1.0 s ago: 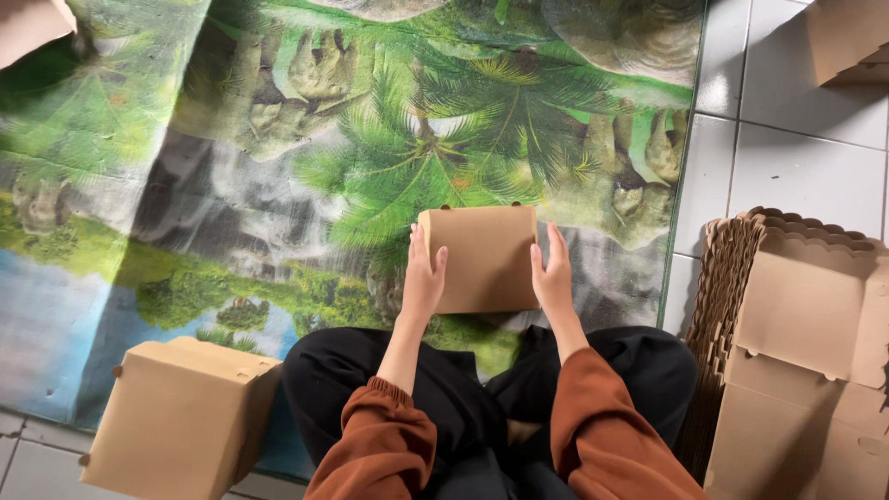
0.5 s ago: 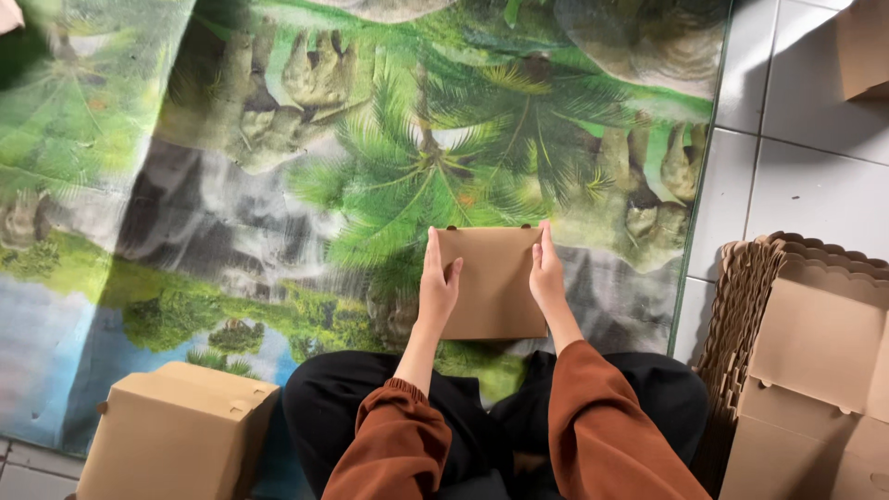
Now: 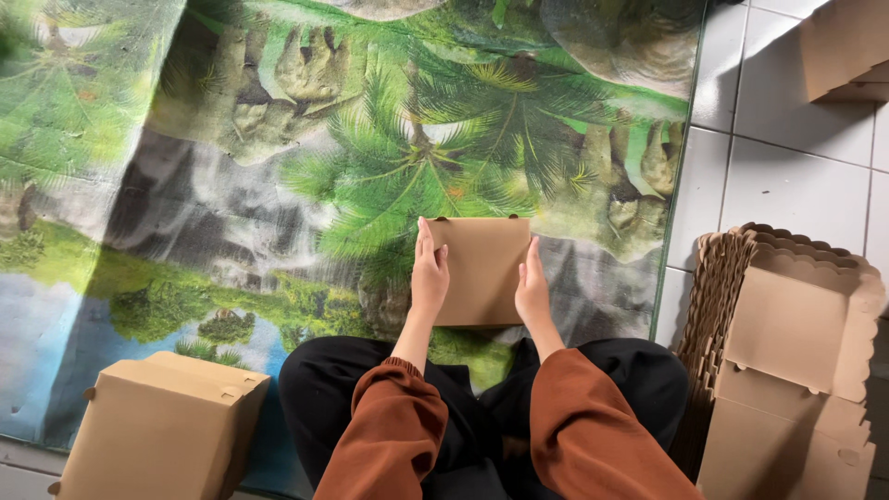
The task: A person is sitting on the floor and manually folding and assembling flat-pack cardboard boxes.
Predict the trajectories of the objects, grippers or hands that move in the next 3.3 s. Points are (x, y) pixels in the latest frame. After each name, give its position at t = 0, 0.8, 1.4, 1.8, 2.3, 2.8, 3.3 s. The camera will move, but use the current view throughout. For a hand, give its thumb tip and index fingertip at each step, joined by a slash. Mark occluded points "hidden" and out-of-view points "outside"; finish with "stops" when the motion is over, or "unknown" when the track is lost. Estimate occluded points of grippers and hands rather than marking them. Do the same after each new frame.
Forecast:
folded brown cardboard box: (478, 269) (477, 275) (476, 255) (481, 256) (479, 255) (480, 253) (497, 255)
left hand: (445, 249)/(425, 217) (449, 344)/(426, 273) (428, 287)/(421, 256) (433, 285)/(424, 254) (424, 311)/(428, 266) (426, 316)/(415, 265) (444, 294)/(440, 293)
right hand: (524, 265)/(535, 239) (523, 335)/(522, 284) (499, 323)/(506, 259) (478, 295)/(449, 280) (529, 308)/(520, 269) (532, 304)/(528, 267) (550, 288)/(551, 295)

